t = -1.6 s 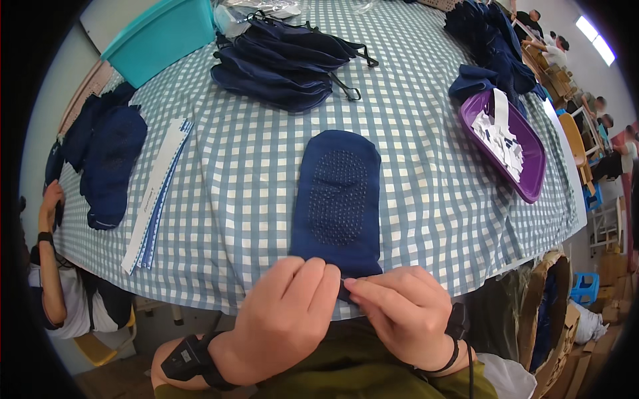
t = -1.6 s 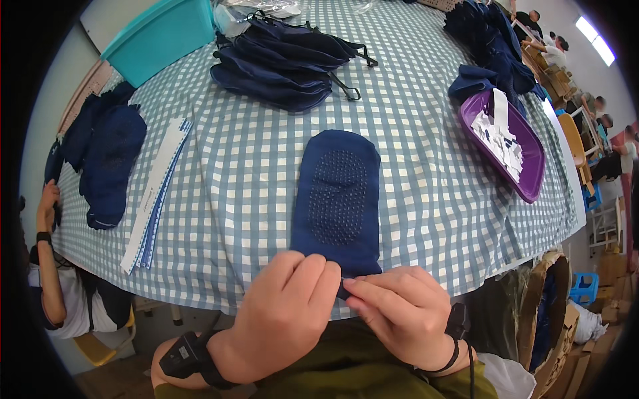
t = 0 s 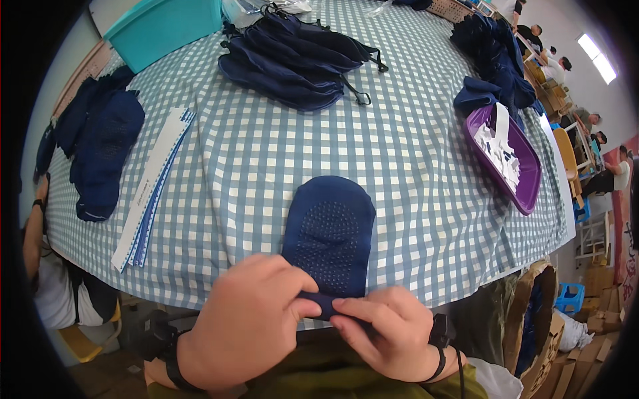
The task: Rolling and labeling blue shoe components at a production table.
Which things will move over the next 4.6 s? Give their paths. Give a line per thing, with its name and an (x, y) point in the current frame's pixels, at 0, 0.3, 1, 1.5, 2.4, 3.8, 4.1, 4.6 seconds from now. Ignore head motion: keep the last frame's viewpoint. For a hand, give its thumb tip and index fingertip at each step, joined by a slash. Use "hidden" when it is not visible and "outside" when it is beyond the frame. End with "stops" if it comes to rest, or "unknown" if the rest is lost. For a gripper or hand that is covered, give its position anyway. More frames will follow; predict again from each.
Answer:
navy grip socks: (327, 249) (329, 246) (333, 242) (315, 260) (322, 250) (320, 264) (309, 282) (304, 263)
left hand: (307, 312)/(306, 295) (307, 317)/(320, 304) (305, 300)/(322, 283) (284, 294)/(282, 282) (290, 292)/(313, 274) (281, 282)/(305, 266) (279, 302)/(293, 284) (291, 298)/(302, 276)
right hand: (333, 322)/(340, 309) (344, 293)/(349, 289) (331, 315)/(344, 296) (326, 300)/(334, 297) (326, 299)/(339, 282) (314, 294)/(330, 274) (314, 305)/(326, 297) (336, 249)/(337, 244)

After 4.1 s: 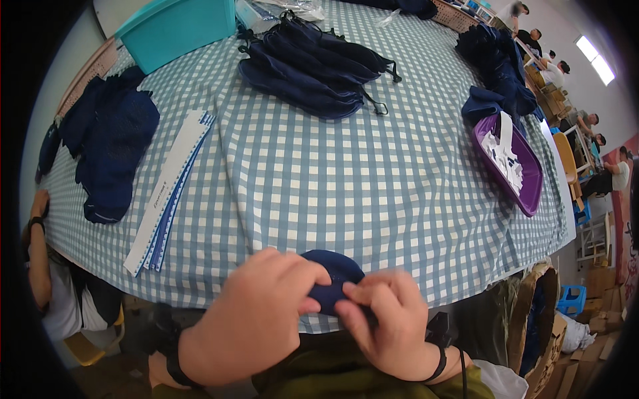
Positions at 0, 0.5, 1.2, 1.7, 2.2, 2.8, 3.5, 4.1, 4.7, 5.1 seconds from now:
navy grip socks: (332, 281) (329, 262) (326, 249) (328, 232) (397, 281) (371, 335) (356, 371) (388, 377) (435, 323) (430, 322)
left hand: (303, 301)/(319, 283) (316, 296)/(328, 275) (297, 245)/(310, 226) (281, 315)/(293, 294) (282, 346)/(286, 342) (393, 365)/(345, 332) (350, 391)/(326, 353) (398, 388)/(377, 370) (144, 16)/(139, 57) (251, 75)/(242, 87)
right hand: (337, 304)/(349, 295) (357, 249)/(359, 244) (350, 281)/(341, 238) (352, 242)/(348, 212) (398, 293)/(380, 262) (370, 343)/(365, 302) (353, 387)/(355, 352) (380, 387)/(369, 348) (442, 336)/(425, 299) (432, 333)/(422, 303)

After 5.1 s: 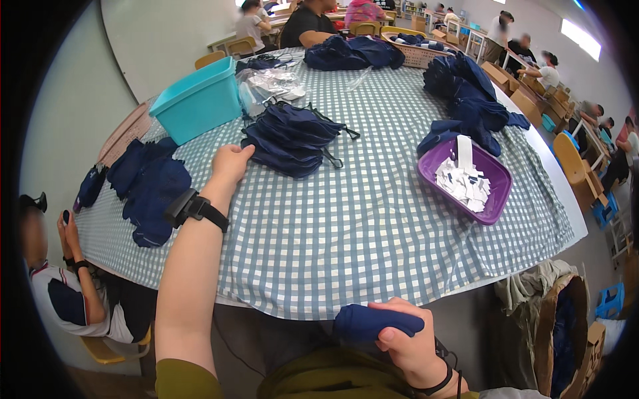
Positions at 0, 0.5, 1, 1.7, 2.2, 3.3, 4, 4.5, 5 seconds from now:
navy grip socks: (375, 323) (365, 320) (367, 293) (350, 277) (345, 294) (366, 241) (372, 231) (365, 232) (360, 231)
navy eye mask: (281, 160) (253, 150) (241, 217) (268, 287) (280, 277) (322, 278) (334, 278) (333, 282) (328, 281)
left hand: (252, 147)/(248, 157) (218, 131)/(222, 138) (193, 224)/(191, 214) (230, 342)/(223, 342) (256, 336)/(228, 321) (275, 333)/(266, 312) (280, 326)/(285, 312) (285, 326)/(285, 314) (278, 326)/(283, 317)
right hand: (376, 332)/(369, 307) (362, 332)/(357, 304) (382, 304)/(357, 277) (369, 278)/(348, 265) (349, 318)/(342, 269) (364, 240)/(363, 242) (363, 229)/(369, 227) (354, 232)/(364, 225) (349, 234)/(359, 224)

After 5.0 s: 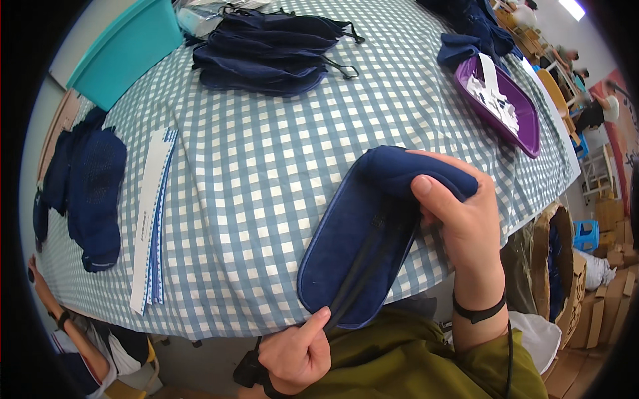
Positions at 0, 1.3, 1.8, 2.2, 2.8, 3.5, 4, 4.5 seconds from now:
navy grip socks: (419, 174) (357, 298) (497, 203) (482, 191) (360, 289) (358, 283) (362, 285) (344, 294)
navy eye mask: (359, 244) (372, 223) (371, 234) (366, 233) (371, 221) (368, 222) (366, 228) (371, 222)
left hand: (312, 325)/(316, 311) (340, 313)/(331, 308) (335, 311)/(325, 307) (333, 305)/(325, 302) (333, 300)/(323, 298) (341, 313)/(327, 308) (334, 344)/(314, 342) (327, 342)/(314, 336)
right hand: (410, 180)/(407, 161) (341, 313)/(355, 280) (527, 238)/(489, 170) (503, 204)/(466, 167) (347, 308)/(367, 263) (350, 302)/(357, 266) (357, 303)/(359, 267) (346, 307)/(346, 274)

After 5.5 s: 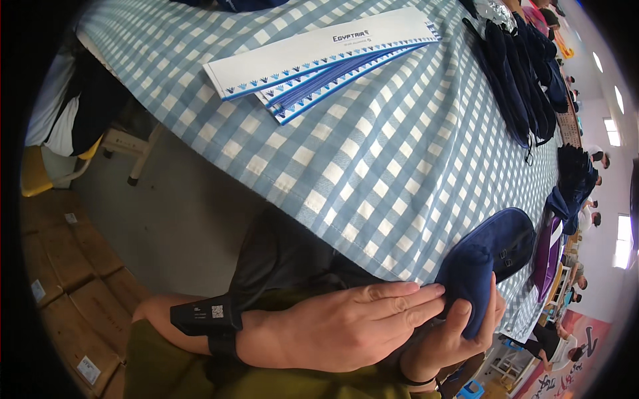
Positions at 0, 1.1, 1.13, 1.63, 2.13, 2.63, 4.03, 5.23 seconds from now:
navy grip socks: (469, 287) (435, 308) (435, 307) (444, 304) (441, 298) (438, 270) (449, 315) (468, 245)
navy eye mask: (491, 251) (492, 244) (490, 245) (485, 241) (478, 239) (476, 237) (474, 247) (480, 232)
left hand: (403, 329)/(420, 311) (467, 275)/(453, 272) (466, 276)/(453, 272) (433, 300)/(460, 279) (425, 286)/(455, 277) (416, 284)/(433, 282) (448, 303)/(463, 289) (457, 269)/(479, 262)
right hand: (456, 297)/(485, 273) (416, 298)/(461, 277) (415, 296)/(459, 277) (417, 309)/(472, 278) (465, 312)/(498, 285) (424, 329)/(467, 288) (413, 327)/(457, 300) (463, 281)/(476, 269)

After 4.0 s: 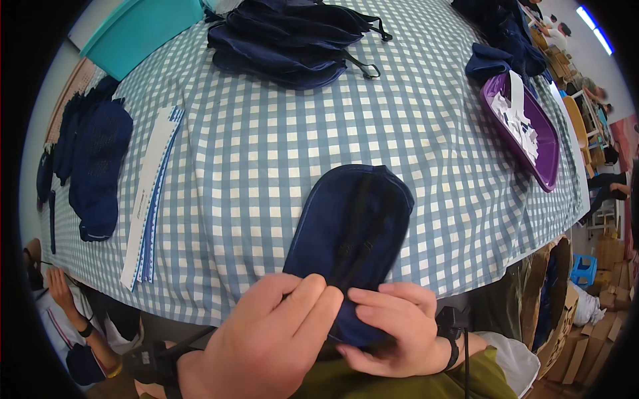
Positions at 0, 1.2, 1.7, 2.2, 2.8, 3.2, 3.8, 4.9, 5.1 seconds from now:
navy grip socks: (349, 325) (296, 264) (297, 261) hidden hidden hidden hidden hidden hidden
navy eye mask: (349, 237) (332, 226) (339, 226) (344, 218) (347, 267) (323, 254) (353, 250) (328, 214) (384, 238)
left hand: (320, 322)/(331, 301) (306, 289)/(324, 270) (322, 296)/(337, 272) (316, 287)/(338, 248) (314, 298)/(331, 270) (320, 290)/(330, 284) (321, 273)/(333, 244) (294, 296)/(300, 275) (299, 298)/(305, 279)
right hand: (339, 340)/(352, 306) (347, 285)/(351, 267) (348, 310)/(349, 286) (345, 293)/(357, 253) (360, 287)/(361, 281) (358, 244)/(364, 238) (375, 311)/(345, 291) (364, 233)/(339, 186) (393, 256)/(384, 211)

